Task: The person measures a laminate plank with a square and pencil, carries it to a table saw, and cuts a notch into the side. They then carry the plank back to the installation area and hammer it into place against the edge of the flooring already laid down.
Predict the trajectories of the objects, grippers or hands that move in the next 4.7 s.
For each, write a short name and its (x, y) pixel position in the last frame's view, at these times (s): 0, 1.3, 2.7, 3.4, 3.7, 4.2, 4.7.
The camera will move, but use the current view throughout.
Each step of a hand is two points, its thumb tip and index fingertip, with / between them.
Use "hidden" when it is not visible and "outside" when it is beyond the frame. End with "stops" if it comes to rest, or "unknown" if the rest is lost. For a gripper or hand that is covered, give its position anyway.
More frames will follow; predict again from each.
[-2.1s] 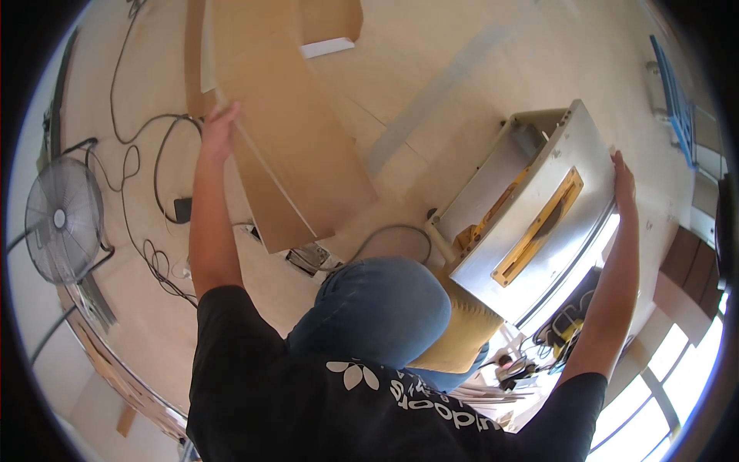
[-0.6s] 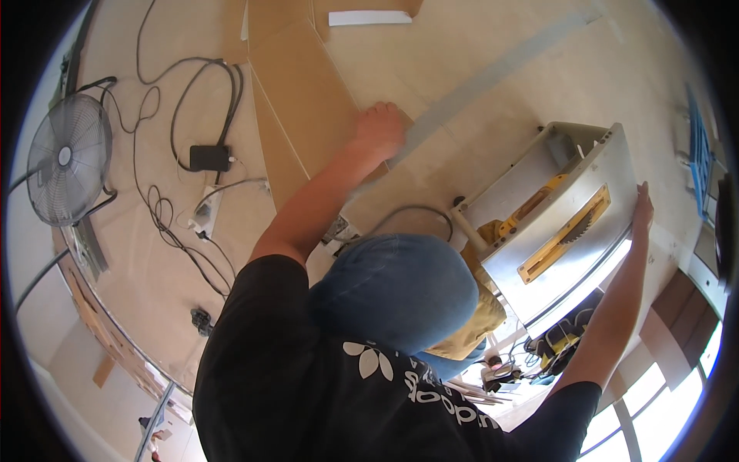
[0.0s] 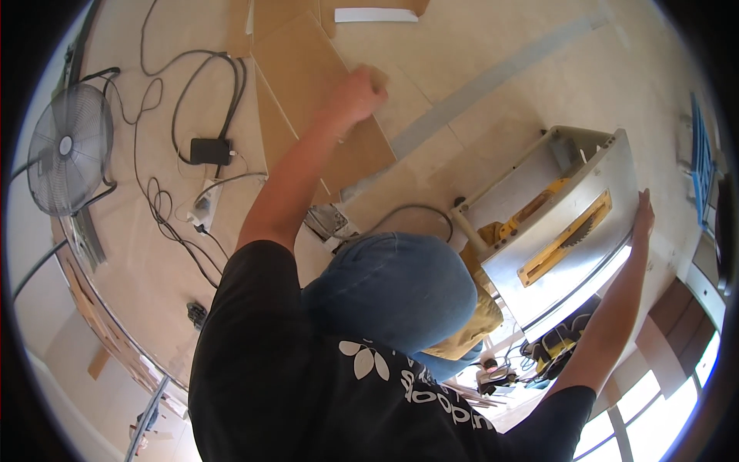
long laminate plank: (283, 12) outside hidden hidden outside outside (118, 426)
shorter laminate plank: (309, 92) (295, 113) hidden hidden hidden outside (127, 448)
small narrow laminate strip: (378, 79) (297, 134) hidden hidden hidden hidden hidden
left hand: (377, 80)/(358, 70) (289, 103)/(284, 102) unknown
right hand: (646, 189)/(639, 192) (643, 266)/(643, 258) unknown

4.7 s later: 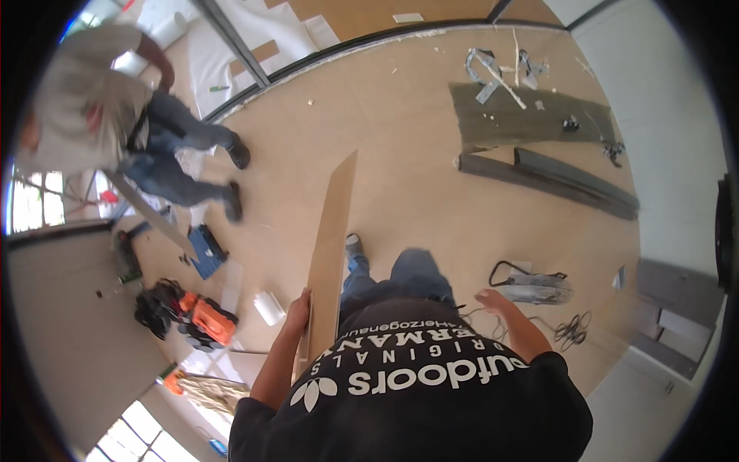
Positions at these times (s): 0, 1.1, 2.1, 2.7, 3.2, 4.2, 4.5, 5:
long laminate plank: (331, 237) (350, 9) outside (373, 1) (383, 51) (381, 42) stops
shorter laminate plank: (322, 312) (350, 14) outside outside (404, 22) (399, 32) stops
small narrow laminate strip: hidden (338, 27) outside outside (417, 29) (399, 36) (358, 27) (345, 37)
left hand: (304, 286)/(313, 300) (337, 9)/(347, 22) outside outside (410, 36)/(416, 40) (394, 37)/(398, 42) (362, 30)/(360, 32) (358, 33)/(356, 36)
right hand: (474, 295)/(476, 299) (456, 10)/(457, 19) outside outside outside (353, 22)/(351, 26) (351, 21)/(352, 23) (332, 40)/(331, 43)

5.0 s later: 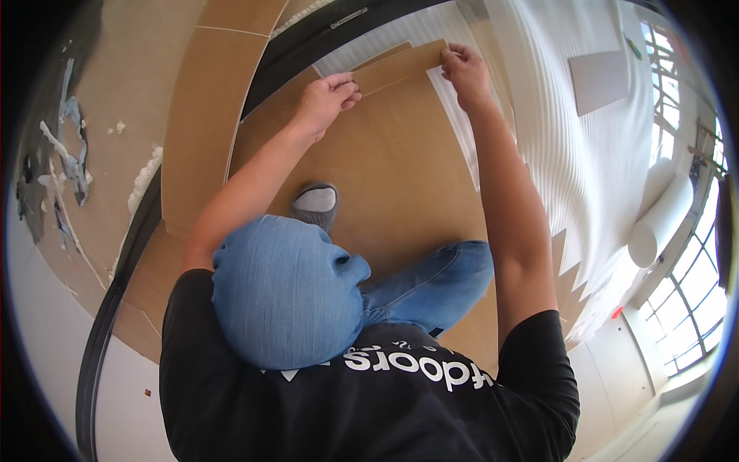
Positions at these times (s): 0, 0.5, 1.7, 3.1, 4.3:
small narrow laminate strip: (398, 67) (400, 34) (399, 36) (394, 37) (384, 47)
left hand: (354, 84)/(356, 79) (358, 67)/(362, 56) (362, 68)/(359, 57) (361, 63)/(363, 53) (358, 59)/(358, 53)
right hand: (443, 49)/(443, 47) (442, 25)/(447, 20) (408, 42)/(413, 45) (443, 19)/(448, 12) (438, 23)/(448, 15)

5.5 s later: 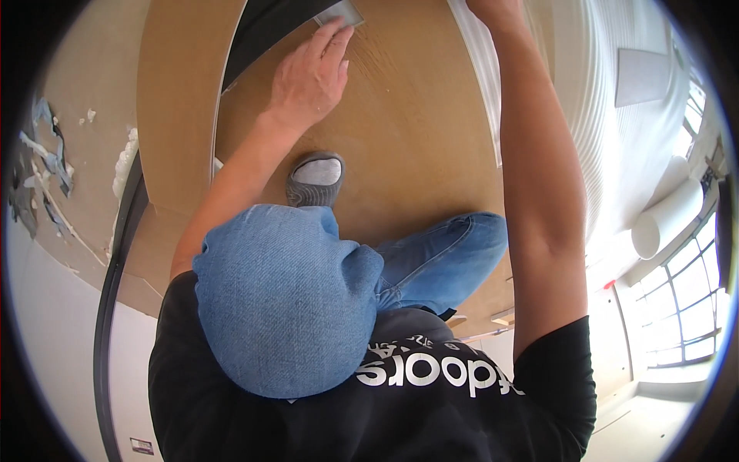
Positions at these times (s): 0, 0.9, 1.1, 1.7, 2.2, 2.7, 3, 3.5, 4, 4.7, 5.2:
small narrow laminate strip: (387, 6) outside outside outside outside outside outside (383, 0) (370, 3) outside outside
left hand: (344, 61)/(350, 30) (348, 48)/(361, 16) (350, 50)/(359, 18) (356, 63)/(364, 29) (371, 66)/(383, 44) (338, 62)/(342, 31) (341, 64)/(347, 30) (337, 69)/(348, 41) (325, 77)/(342, 61) (332, 65)/(338, 27) (340, 45)/(350, 10)
right hand: outside outside outside outside outside outside outside outside outside outside (499, 263)/(500, 264)

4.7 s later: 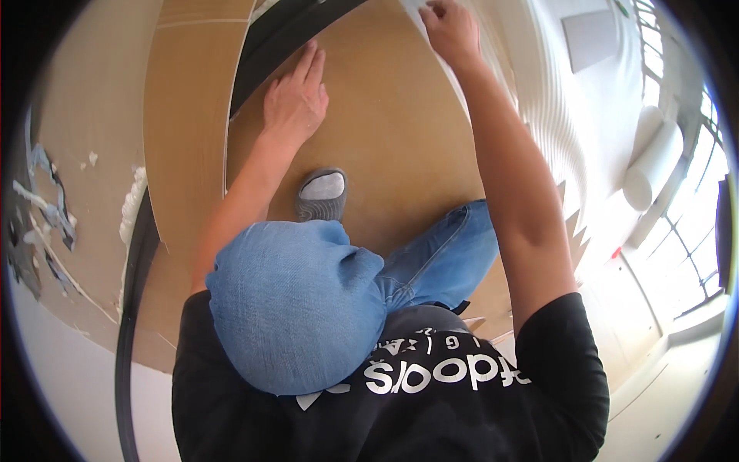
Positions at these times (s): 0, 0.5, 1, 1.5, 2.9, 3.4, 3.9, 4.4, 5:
claw hammer with wooden handle: hidden (456, 290) (449, 281) (478, 289) (475, 89) (474, 84) (468, 82) (448, 31) (347, 46)
left hand: (319, 88)/(320, 54) (323, 71)/(327, 38) (255, 120)/(249, 84) (309, 118)/(311, 82) (397, 72)/(395, 31) (427, 73)/(434, 60) (438, 84)/(440, 70) (444, 78)/(443, 65) (454, 63)/(464, 62)
right hand: (423, 10)/(431, 9) (505, 250)/(506, 250) (442, 269)/(446, 271) (473, 272)/(470, 274) (454, 76)/(464, 83) (457, 75)/(467, 83) (456, 74)/(467, 85) (448, 35)/(466, 31) (389, 41)/(360, 28)

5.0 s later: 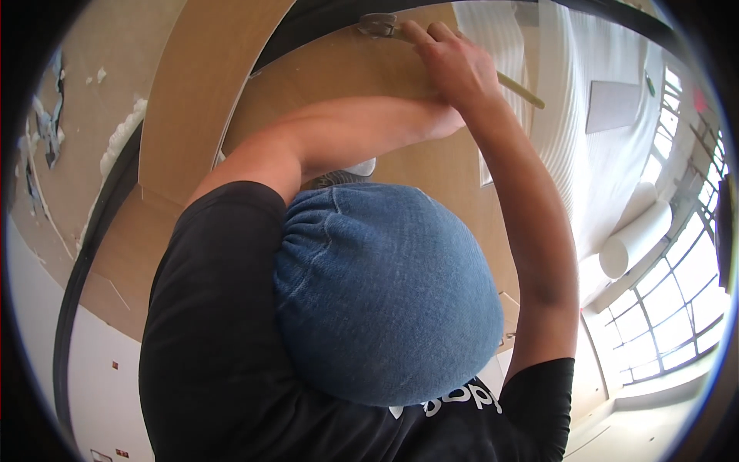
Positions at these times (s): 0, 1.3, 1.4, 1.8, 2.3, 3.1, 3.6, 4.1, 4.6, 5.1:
shorter laminate plank: (194, 87) (194, 87) (194, 87) (194, 87) (194, 87) (194, 87) (194, 87) (194, 87) (182, 76) (182, 117)
claw hammer with wooden handle: (413, 37) (498, 38) (499, 38) (504, 36) (501, 38) (525, 69) (509, 280) (421, 298) (428, 301) (428, 301)
left hand: (486, 92)/(494, 94) (465, 108)/(473, 91) (465, 108)/(473, 90) (466, 108)/(474, 91) (467, 108)/(474, 93) (447, 109)/(465, 90) (392, 90)/(397, 48) (187, 132)/(156, 114) (177, 131)/(149, 127) (145, 160)/(151, 171)
right hand: (435, 51)/(413, 30) (492, 42)/(504, 39) (490, 42)/(503, 39) (493, 38)/(504, 37) (494, 41)/(504, 39) (515, 69)/(514, 74) (506, 268)/(504, 272) (417, 287)/(409, 290) (438, 266)/(454, 262) (408, 272)/(426, 261)

